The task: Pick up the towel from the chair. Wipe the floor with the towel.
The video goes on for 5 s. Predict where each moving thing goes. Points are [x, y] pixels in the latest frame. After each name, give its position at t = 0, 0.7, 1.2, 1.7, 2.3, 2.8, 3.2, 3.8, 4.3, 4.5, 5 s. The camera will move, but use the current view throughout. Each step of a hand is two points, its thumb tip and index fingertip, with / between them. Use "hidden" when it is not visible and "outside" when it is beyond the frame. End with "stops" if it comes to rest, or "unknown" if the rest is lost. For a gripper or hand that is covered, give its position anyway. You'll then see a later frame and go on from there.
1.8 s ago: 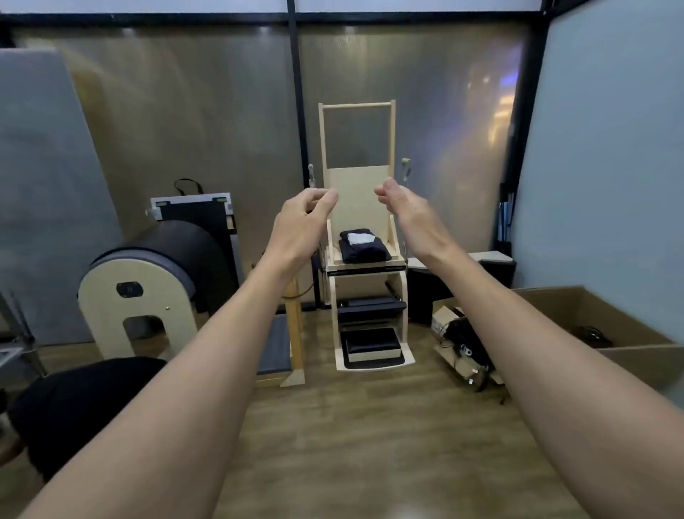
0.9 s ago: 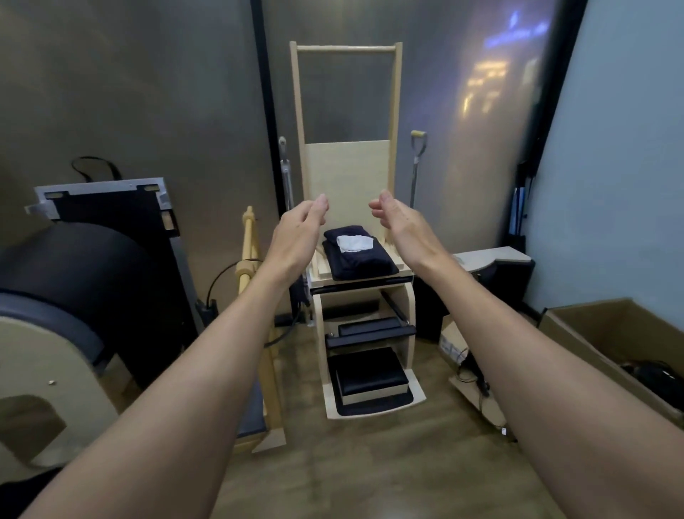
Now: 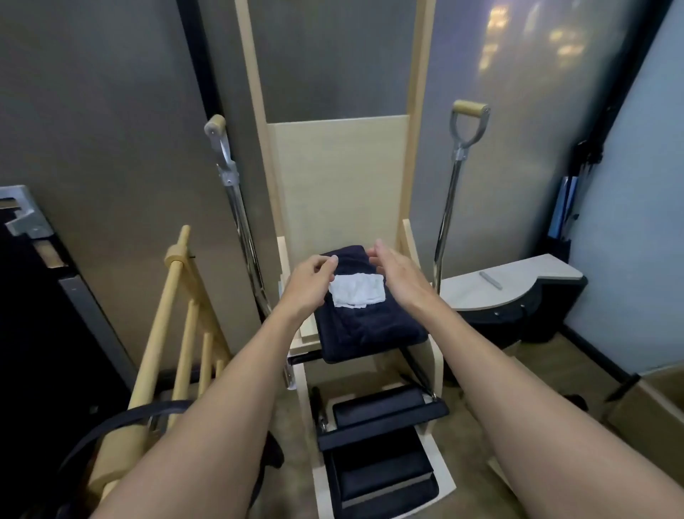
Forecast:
small white towel: [357, 290] [357, 290] [360, 280] [421, 267] outside hidden hidden hidden hidden hidden outside
left hand: [333, 254]/[337, 261] [344, 270]/[331, 260] [357, 272]/[353, 270] [414, 253]/[427, 243] outside unknown
right hand: [377, 238]/[363, 249] [363, 277]/[359, 273] [362, 279]/[366, 264] [426, 266]/[439, 265] outside unknown

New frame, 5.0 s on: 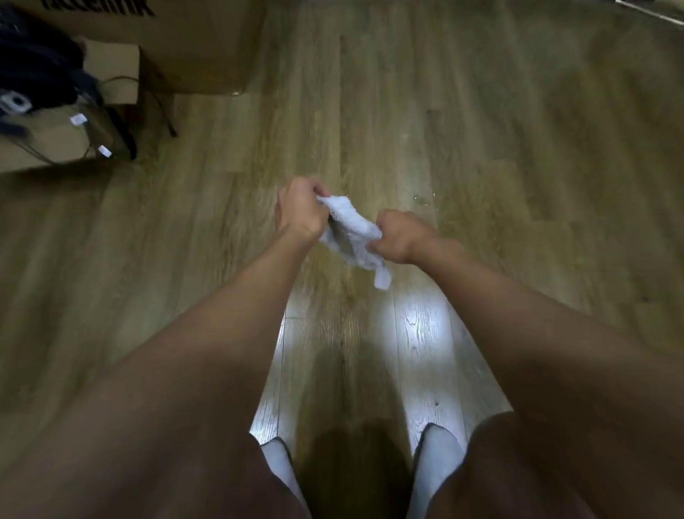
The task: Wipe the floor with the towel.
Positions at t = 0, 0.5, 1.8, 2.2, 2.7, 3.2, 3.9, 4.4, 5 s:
small white towel: [352, 235] [295, 247] [293, 267] [291, 271] [286, 263] [284, 255] [278, 246] [268, 234] [279, 224]
left hand: [309, 205]/[327, 200] [288, 212]/[308, 205] [269, 261]/[267, 265] [257, 273]/[250, 260] [254, 276]/[246, 258] [249, 273]/[244, 258] [243, 273]/[237, 257] [239, 275]/[227, 254] [243, 281]/[243, 256]
right hand: [369, 247]/[380, 238] [298, 238]/[298, 207] [268, 272]/[274, 254] [264, 285]/[272, 263] [262, 281]/[269, 258] [270, 269]/[276, 252] [261, 248]/[272, 235] [249, 236]/[256, 217] [261, 223]/[271, 213]

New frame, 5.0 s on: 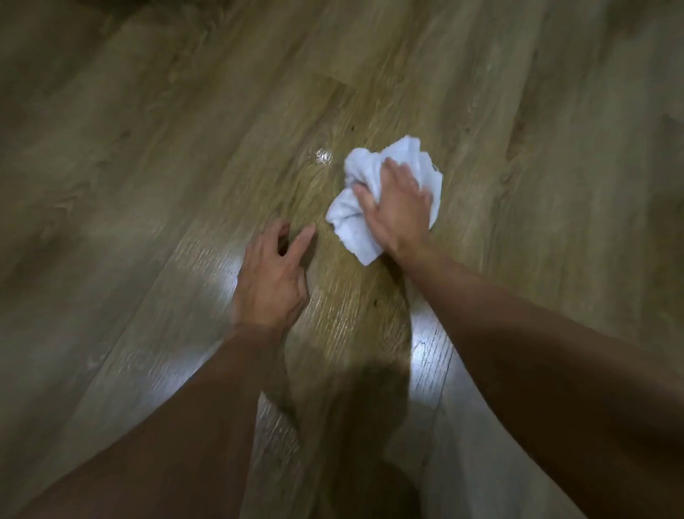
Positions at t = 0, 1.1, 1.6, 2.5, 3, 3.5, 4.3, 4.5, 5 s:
small white towel: [383, 197] [406, 296] [476, 327] [566, 301] [592, 314] [606, 325] [625, 276] [637, 307] [631, 277]
left hand: [290, 271]/[307, 228] [352, 252]/[347, 237] [407, 295]/[414, 262] [485, 302]/[496, 268] [524, 314]/[522, 292] [556, 309]/[539, 292] [588, 300]/[567, 285] [605, 320]/[556, 291] [584, 312]/[547, 292]
right hand: [358, 182]/[376, 174] [390, 311]/[414, 263] [446, 337]/[474, 290] [532, 301]/[553, 273] [567, 313]/[586, 285] [584, 331]/[600, 295] [598, 283]/[608, 253] [629, 317]/[624, 279] [607, 268]/[618, 233]

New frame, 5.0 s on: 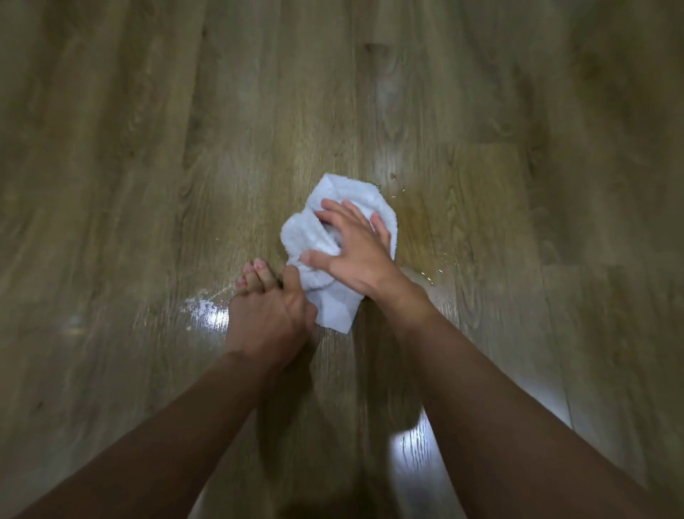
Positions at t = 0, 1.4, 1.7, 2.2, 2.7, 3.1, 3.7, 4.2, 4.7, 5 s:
small white towel: [337, 246] [371, 234] [369, 285] [403, 294] [301, 205] [514, 252] [520, 291] [468, 273] [580, 316] [561, 347]
left hand: [294, 307]/[270, 294] [285, 295]/[278, 274] [297, 294]/[281, 273] [301, 294]/[280, 279] [302, 295]/[279, 272] [306, 284]/[287, 275] [344, 295]/[322, 259] [406, 302]/[409, 278] [419, 297]/[406, 291] [470, 304]/[470, 273]
right hand: [297, 251]/[312, 204] [354, 202]/[368, 184] [361, 269]/[356, 242] [396, 277]/[398, 249] [285, 186]/[272, 175] [538, 243]/[544, 232] [500, 271]/[526, 253] [443, 260]/[460, 241] [563, 289]/[579, 279] [555, 339]/[564, 308]

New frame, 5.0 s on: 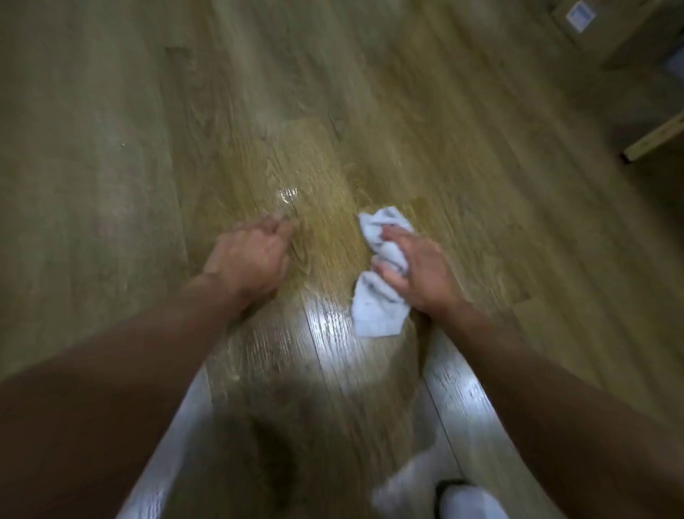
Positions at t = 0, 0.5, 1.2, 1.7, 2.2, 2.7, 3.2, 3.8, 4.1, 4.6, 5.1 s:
small white towel: [385, 270] [406, 229] [424, 204] [461, 214] [479, 203] [523, 210] [518, 207] [497, 222] [552, 226] [560, 236] [544, 273]
left hand: [285, 246]/[285, 221] [354, 218]/[350, 194] [386, 221]/[374, 191] [418, 225]/[410, 195] [416, 223]/[410, 193] [414, 225]/[409, 193] [414, 229]/[409, 192] [438, 243]/[434, 208] [453, 260]/[433, 213] [463, 258]/[433, 213] [490, 264]/[481, 233]
right hand: [376, 263]/[380, 237] [395, 219]/[402, 206] [405, 200]/[414, 186] [446, 209]/[445, 197] [459, 192]/[463, 185] [487, 205]/[495, 200] [504, 194]/[507, 185] [485, 221]/[481, 209] [548, 212]/[549, 202] [551, 212]/[553, 204] [547, 285]/[553, 267]

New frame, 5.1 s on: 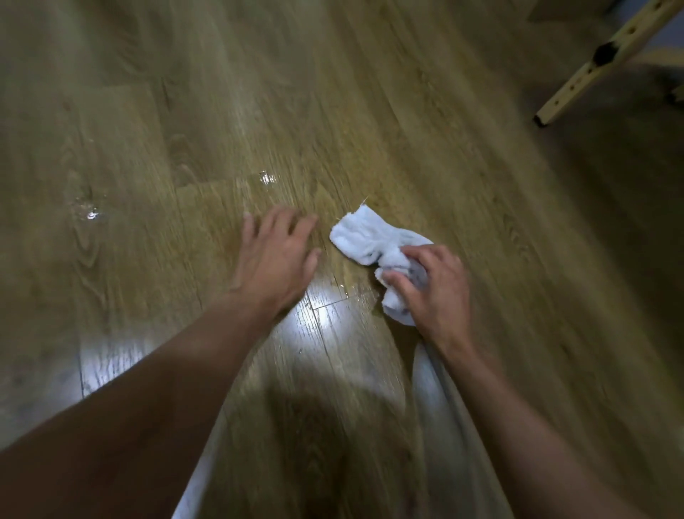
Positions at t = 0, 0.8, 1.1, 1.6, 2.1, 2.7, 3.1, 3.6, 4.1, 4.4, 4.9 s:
small white towel: [387, 257] [380, 248] [349, 124] [314, 283] [308, 251] [424, 253] [407, 283] [403, 323] [345, 318] [325, 279] [289, 303]
left hand: [319, 248]/[313, 212] [350, 230]/[336, 219] [311, 61]/[311, 57] [275, 291]/[291, 284] [244, 235]/[232, 207] [255, 241]/[255, 214] [286, 250]/[288, 222] [284, 260]/[288, 235] [230, 324]/[236, 295] [204, 350]/[209, 307] [162, 357]/[173, 326]
right hand: [386, 271]/[400, 249] [397, 197]/[399, 193] [392, 45]/[397, 48] [371, 281]/[373, 275] [276, 278]/[282, 233] [391, 257]/[400, 229] [379, 309]/[383, 271] [370, 358]/[371, 312] [302, 340]/[317, 298] [281, 294]/[294, 251] [240, 329]/[264, 289]

